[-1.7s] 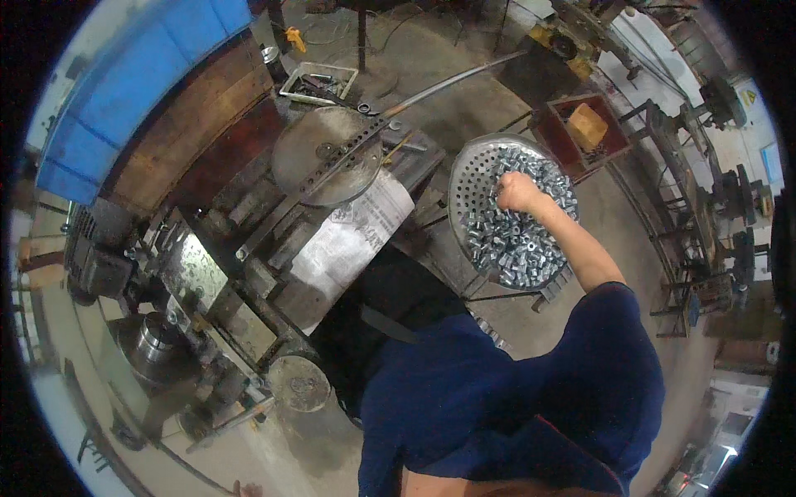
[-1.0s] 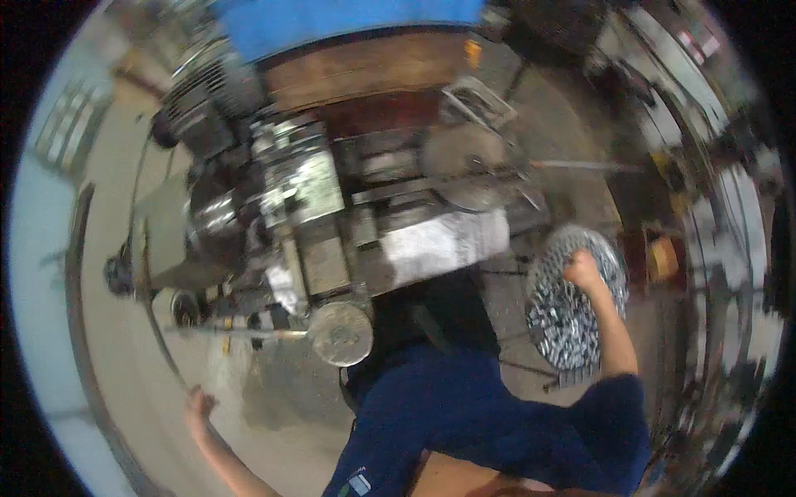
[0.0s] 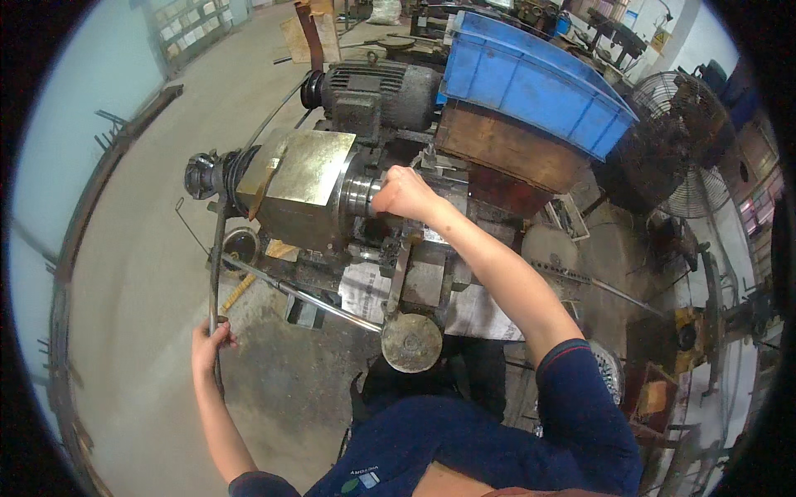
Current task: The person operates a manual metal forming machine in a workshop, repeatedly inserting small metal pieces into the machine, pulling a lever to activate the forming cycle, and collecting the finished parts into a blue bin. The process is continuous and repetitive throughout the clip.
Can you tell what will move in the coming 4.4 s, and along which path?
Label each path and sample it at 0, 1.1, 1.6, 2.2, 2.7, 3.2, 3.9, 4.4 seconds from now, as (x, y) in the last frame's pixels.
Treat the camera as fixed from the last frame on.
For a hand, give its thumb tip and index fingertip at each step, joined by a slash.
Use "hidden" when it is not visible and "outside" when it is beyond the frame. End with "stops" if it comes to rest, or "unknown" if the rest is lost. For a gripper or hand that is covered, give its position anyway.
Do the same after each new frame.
long curved steel clamp lever: (214, 298) (164, 292) (182, 315) stops
long steel feed lever on large disc: (622, 296) (622, 296) (628, 294) (603, 347) (578, 376) (622, 294) (626, 287) (626, 287)
left hand: (226, 325)/(226, 323) (161, 317)/(156, 310) (267, 310)/(266, 303) (254, 268)/(256, 276) (257, 266)/(257, 270) (258, 266)/(261, 271) (305, 313)/(292, 312) (233, 297)/(227, 290)
right hand: (380, 204)/(387, 198) (422, 221)/(420, 208) (597, 287)/(599, 274) (594, 347)/(604, 336) (568, 376)/(577, 371) (607, 303)/(622, 284) (569, 336)/(573, 324) (446, 220)/(441, 202)

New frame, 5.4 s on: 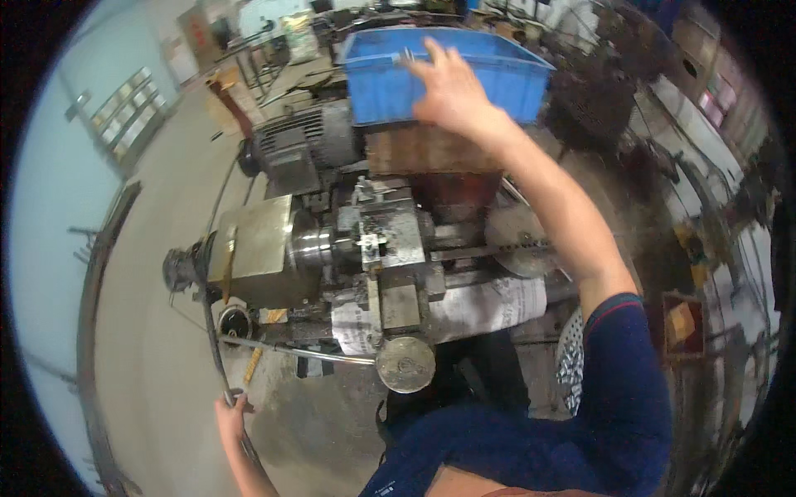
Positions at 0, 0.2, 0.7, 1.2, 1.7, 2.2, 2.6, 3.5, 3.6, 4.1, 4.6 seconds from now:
long curved steel clamp lever: (219, 367) (216, 364) (213, 361) (209, 361) (210, 351) hidden hidden (219, 350) (219, 350) (235, 412) (181, 390)
small silver metal sleeve: hidden hidden hidden hidden (601, 316) (449, 315) (410, 310) (345, 246) (340, 240) (338, 241) (346, 244)
left hand: (245, 397)/(241, 397) (233, 396)/(231, 396) (234, 395)/(232, 397) (230, 394)/(230, 396) (232, 392)/(228, 392) (356, 309)/(356, 303) (383, 313)/(390, 306) (253, 367)/(247, 355) (217, 414)/(210, 401) (251, 437)/(242, 438) (191, 409)/(183, 402)
right hand: (417, 115)/(408, 88) (463, 107)/(457, 62) (612, 321)/(615, 319) (597, 331)/(596, 329) (591, 325)/(594, 324) (454, 359)/(449, 338) (435, 357)/(435, 347) (372, 271)/(365, 260) (357, 258)/(356, 251) (341, 245)/(350, 237) (356, 244)/(356, 237)

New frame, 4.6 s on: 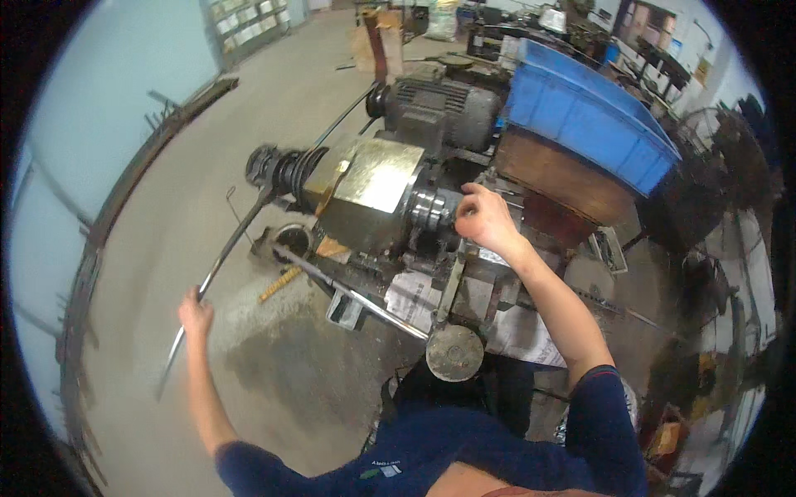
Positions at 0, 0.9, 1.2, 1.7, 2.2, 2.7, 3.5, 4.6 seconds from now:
long curved steel clamp lever: (209, 280) (235, 304) (235, 304) (235, 304) (235, 304) (235, 304) (235, 304) (260, 281)
long steel feed lever on large disc: (653, 327) (655, 325) (650, 354) (609, 403) (622, 382) (659, 322) stops
small silver metal sleeve: (454, 214) (454, 214) (454, 214) (454, 214) (454, 214) (454, 214) (454, 214) (514, 155)
left hand: (204, 302)/(200, 291) (292, 278)/(289, 279) (309, 257)/(308, 268) (310, 262)/(306, 261) (308, 264)/(307, 268) (321, 297)/(310, 294) (340, 316)/(329, 311) (263, 318)/(256, 317)
right hand: (465, 223)/(466, 217) (642, 339)/(652, 322) (635, 352)/(643, 345) (596, 399)/(604, 396) (611, 386)/(622, 380) (620, 351)/(636, 332) (612, 312)/(615, 297) (520, 183)/(520, 173)

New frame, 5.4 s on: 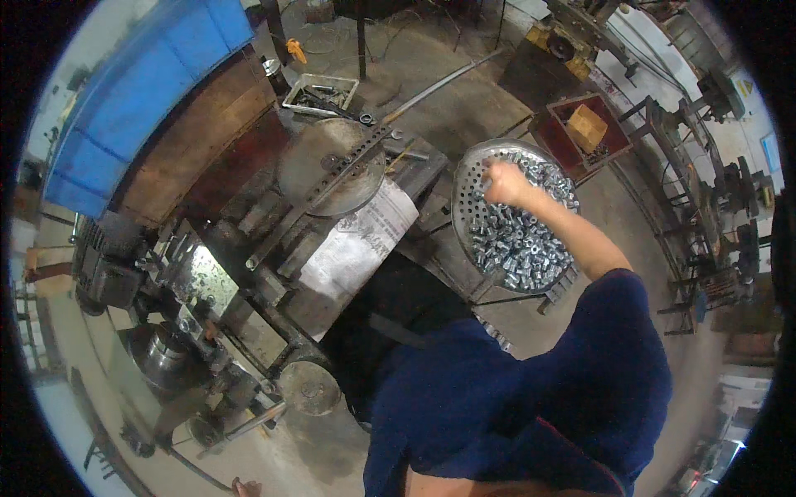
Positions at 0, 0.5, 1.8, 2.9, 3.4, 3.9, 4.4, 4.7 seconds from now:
long curved steel clamp lever: (199, 472) (222, 488) outside stops
long steel feed lever on large disc: (438, 86) (438, 86) (438, 86) (438, 86) (451, 78) (486, 154) (497, 215) (482, 163)
steel tool carriage: (208, 281) (208, 281) (208, 281) (208, 281) (208, 281) (203, 294) (202, 289) (200, 295)
small silver metal sleeve: (490, 164) (471, 187) (178, 328) stops
left hand: (237, 480)/(238, 476) (250, 487)/(238, 489) outside (250, 457)/(244, 462) (262, 427)/(254, 425) (216, 430)/(221, 429) stops
right hand: (488, 189)/(488, 180) (473, 202)/(474, 196) (196, 325)/(191, 316) (236, 210)/(229, 202) (434, 101)/(426, 83) (473, 156)/(473, 143) (473, 212)/(480, 195) (475, 163)/(476, 149)

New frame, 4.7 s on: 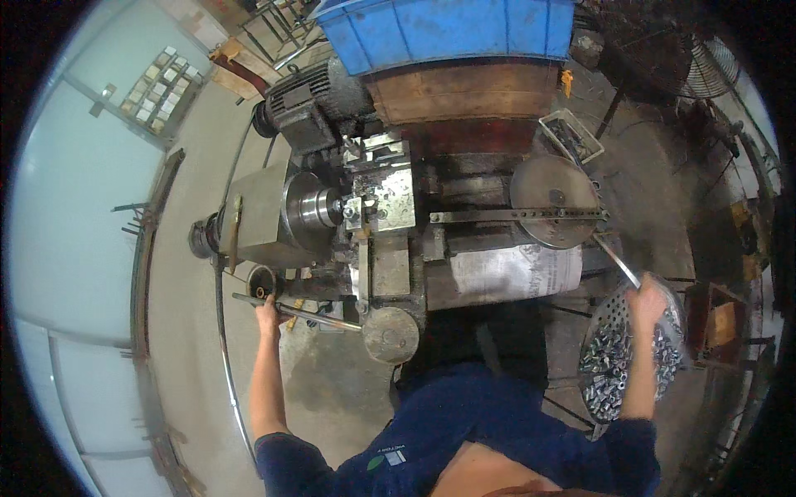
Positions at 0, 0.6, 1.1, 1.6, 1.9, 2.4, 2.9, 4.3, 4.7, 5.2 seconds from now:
long curved steel clamp lever: (226, 360) (226, 360) (226, 360) (226, 360) (226, 360) (204, 344) (228, 346) (236, 314) stops
long steel feed lever on large disc: (643, 292) (659, 217) stops
left hand: (272, 293)/(274, 294) (324, 315)/(313, 314) (328, 320)/(319, 317) (268, 336)/(266, 328) (220, 356)/(210, 350) (218, 370)/(217, 373) (265, 372)/(256, 375) (316, 283)/(314, 281) (317, 282)/(313, 280) (324, 281)/(321, 278)
right hand: (635, 287)/(645, 277) (608, 283)/(618, 259) (543, 288)/(537, 260) (315, 467)/(298, 455) (363, 332)/(353, 314) (345, 226)/(344, 213) (353, 219)/(352, 207) (607, 342)/(615, 335) (607, 339)/(614, 329) (619, 326)/(623, 327)

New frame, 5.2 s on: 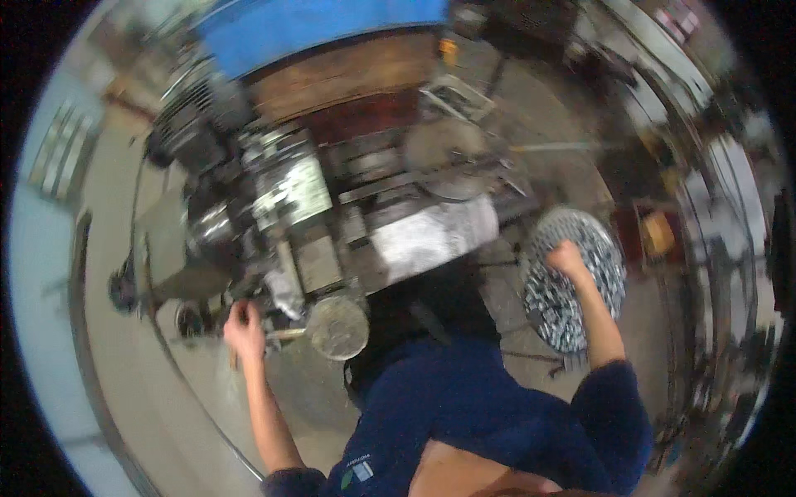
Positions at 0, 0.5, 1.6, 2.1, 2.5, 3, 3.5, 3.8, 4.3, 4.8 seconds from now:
long curved steel clamp lever: (195, 401) (195, 401) (171, 416) stops
short steel lever with round hub: (271, 334) (271, 334) (271, 334) (271, 334) (271, 334) (244, 344) (246, 341) (242, 346) (249, 344) (249, 344)
long steel feed lever on large disc: (560, 145) (560, 145) (560, 145) (560, 145) (571, 145) (568, 207) (555, 257) (564, 240) (563, 141) (563, 141)
steel tool carriage: (294, 191) (294, 191) (294, 191) (294, 191) (294, 191) (289, 201) (288, 199) (280, 207) (294, 204) (294, 204)
small silver metal sleeve: (555, 250) (393, 186) (236, 214) (247, 215) stops
left hand: (250, 304)/(246, 302) (232, 324)/(227, 318) (182, 442)/(177, 440) (268, 351)/(257, 347) (246, 355)/(239, 349) (199, 335)/(207, 335) (198, 333)/(205, 331) (198, 336)/(205, 336) (211, 349)/(216, 347) (273, 344)/(265, 348)
right hand: (552, 257)/(556, 256) (423, 210)/(401, 203) (230, 212)/(238, 205) (455, 149)/(448, 143) (552, 153)/(551, 137) (562, 212)/(566, 201) (545, 262)/(553, 251) (553, 242)/(561, 225) (527, 178)/(535, 145) (507, 240)/(506, 224)

